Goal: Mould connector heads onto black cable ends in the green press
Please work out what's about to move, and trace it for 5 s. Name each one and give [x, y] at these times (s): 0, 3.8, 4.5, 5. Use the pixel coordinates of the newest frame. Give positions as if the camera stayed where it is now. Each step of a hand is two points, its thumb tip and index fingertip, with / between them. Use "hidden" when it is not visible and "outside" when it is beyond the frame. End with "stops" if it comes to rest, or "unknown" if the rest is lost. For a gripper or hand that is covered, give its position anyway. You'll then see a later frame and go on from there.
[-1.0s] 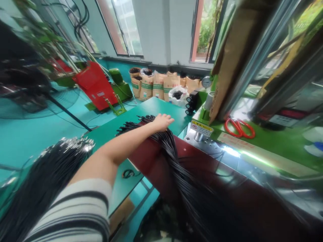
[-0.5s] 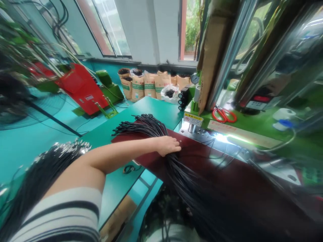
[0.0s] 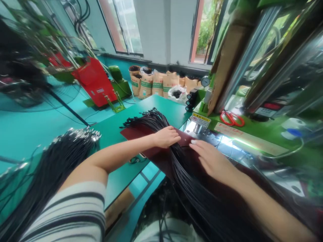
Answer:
large bundle of black cables: [188, 171] [176, 165] [186, 171] [187, 155]
small bunch of black cables with bare metal plugs: hidden hidden outside [226, 217]
left hand: [175, 143]/[176, 142] [144, 119]/[148, 117] [201, 184]/[205, 171] [192, 167]/[198, 152]
right hand: [202, 158]/[192, 148] outside/[292, 230] outside/[309, 238] [253, 198]/[255, 196]

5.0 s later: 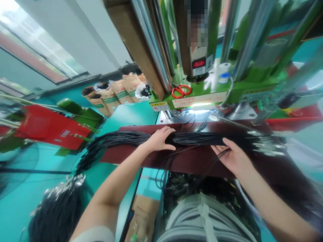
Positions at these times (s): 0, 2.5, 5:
large bundle of black cables: [164, 140] [164, 142] [175, 138]
small bunch of black cables with bare metal plugs: [212, 165] [177, 195] hidden
left hand: [174, 146]/[173, 131] [170, 139]/[173, 145] [159, 139]/[156, 142]
right hand: [223, 139]/[224, 137] [227, 147]/[218, 143] unknown

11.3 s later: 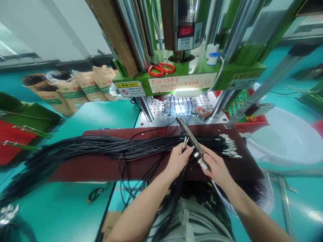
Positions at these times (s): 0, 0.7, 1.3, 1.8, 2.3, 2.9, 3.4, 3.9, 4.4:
small bunch of black cables with bare metal plugs: [178, 188] [180, 185] [183, 187] [182, 184] [181, 183] [182, 181] [183, 182] [181, 184] [179, 186]
metal connector holder bar: [193, 141] [196, 139] [190, 143] [190, 143] [188, 146] [187, 145] [189, 146] [188, 147] [185, 150]
left hand: [193, 148]/[189, 153] [182, 139]/[184, 146] [189, 146]/[184, 151] [179, 140]/[180, 149] [180, 144]/[175, 154] [182, 143]/[174, 154] [170, 136]/[171, 147] [176, 141]/[172, 151] [175, 143]/[168, 152]
right hand: [203, 153]/[198, 145] [205, 151]/[201, 144] [203, 154]/[196, 147] [202, 154]/[197, 147] [199, 156]/[194, 148] [199, 156]/[194, 148] [201, 157]/[195, 149] [201, 156]/[195, 149] [198, 161]/[192, 150]

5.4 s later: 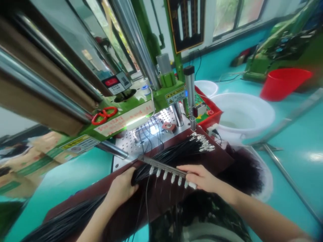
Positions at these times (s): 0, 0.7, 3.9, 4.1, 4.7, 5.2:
large bundle of black cables: [114, 194] [119, 191] [107, 200] stops
small bunch of black cables with bare metal plugs: [159, 202] [182, 184] hidden hidden hidden hidden
metal connector holder bar: [166, 168] [185, 148] [173, 147] stops
metal connector holder bar: hidden hidden hidden [148, 131] [135, 139] [134, 140]
small bunch of black cables with moulded heads: [150, 145] [150, 145] [145, 143] [145, 149] [143, 168] [143, 173]
left hand: [134, 182]/[138, 172] [153, 181]/[155, 170] [144, 133]/[150, 130] [144, 136]/[151, 134] [147, 155]/[153, 162] [147, 163]/[155, 168]
right hand: [185, 176]/[177, 169] [194, 152]/[189, 148] unknown

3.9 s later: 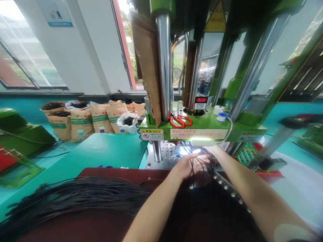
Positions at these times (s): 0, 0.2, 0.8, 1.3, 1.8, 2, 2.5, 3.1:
metal connector holder bar: hidden [195, 152] [183, 152] [184, 154] [192, 157] [188, 160] [183, 164] [183, 164]
small bunch of black cables with moulded heads: [196, 165] [196, 172] [193, 194] [193, 201] [168, 183] [171, 184] [167, 184] [169, 180]
left hand: [197, 155]/[203, 154] [198, 158]/[205, 160] [199, 182]/[201, 193] [199, 191]/[203, 203] [170, 173]/[174, 182] [170, 171]/[174, 180] [166, 172]/[170, 180] [167, 166]/[171, 173]

